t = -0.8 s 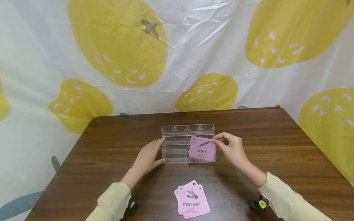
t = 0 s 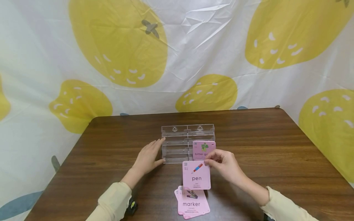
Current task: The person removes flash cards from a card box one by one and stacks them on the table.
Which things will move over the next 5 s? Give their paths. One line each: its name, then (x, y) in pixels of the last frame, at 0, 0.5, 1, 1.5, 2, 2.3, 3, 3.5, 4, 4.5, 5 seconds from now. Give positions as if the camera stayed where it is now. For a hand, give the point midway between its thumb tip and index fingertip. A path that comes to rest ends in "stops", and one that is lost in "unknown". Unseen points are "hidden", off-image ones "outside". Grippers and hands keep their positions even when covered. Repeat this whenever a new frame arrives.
pink pen flash card: (196, 175) (194, 186) (193, 192) (193, 195) (193, 198) stops
right hand: (206, 158) (202, 168) (201, 173) (201, 176) (200, 179) (199, 179) (200, 181) (202, 176) (208, 163) (216, 149) (221, 138)

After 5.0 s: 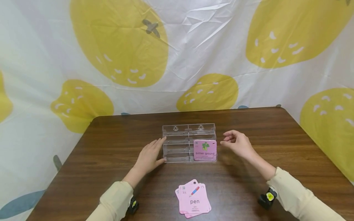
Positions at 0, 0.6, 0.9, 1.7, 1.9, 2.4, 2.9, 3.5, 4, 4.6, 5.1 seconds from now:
pink bitter gourd flash card: (205, 150) (205, 150) (205, 150) (205, 149) (206, 148) (207, 145) (207, 146) (206, 143) (206, 142) (204, 143) (201, 155)
right hand: (222, 138) (216, 139) (215, 139) (214, 140) (215, 139) (217, 137) (217, 137) (217, 134) (217, 133) (215, 134) (211, 144)

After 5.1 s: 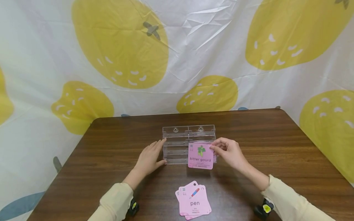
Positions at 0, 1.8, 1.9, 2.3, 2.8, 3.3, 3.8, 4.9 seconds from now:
pink bitter gourd flash card: (201, 156) (197, 186) (197, 190) (196, 196) (196, 199) stops
right hand: (211, 145) (206, 170) (206, 173) (204, 178) (203, 181) (204, 182) (205, 179) (216, 152)

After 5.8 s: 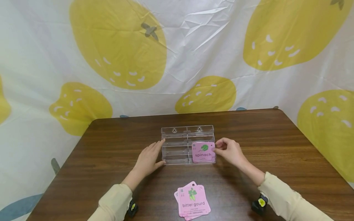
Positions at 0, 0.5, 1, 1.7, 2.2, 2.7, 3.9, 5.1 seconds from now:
pink spinach flash card: (203, 152) (203, 152) (203, 152) (204, 149) (204, 147) (201, 149) (195, 176) (192, 194)
right hand: (215, 145) (212, 144) (211, 143) (214, 138) (214, 137) (212, 140) (205, 163) (200, 176)

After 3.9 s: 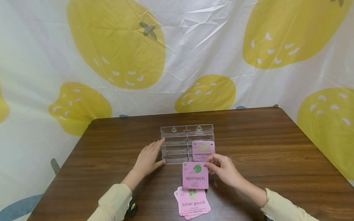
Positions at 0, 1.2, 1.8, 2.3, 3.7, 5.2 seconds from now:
pink spinach flash card: (195, 176) (191, 193) (192, 196) (191, 197) (190, 200) (190, 200)
right hand: (205, 162) (200, 176) (200, 179) (201, 179) (214, 147) (212, 139)

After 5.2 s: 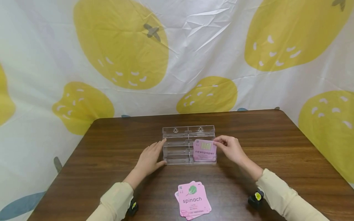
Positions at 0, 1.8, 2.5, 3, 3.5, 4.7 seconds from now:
pink newspaper flash card: (205, 150) (203, 149) (199, 164) (195, 179) (193, 189) (193, 197)
right hand: (213, 140) (213, 138) (209, 152) (205, 164) (201, 172) (200, 179)

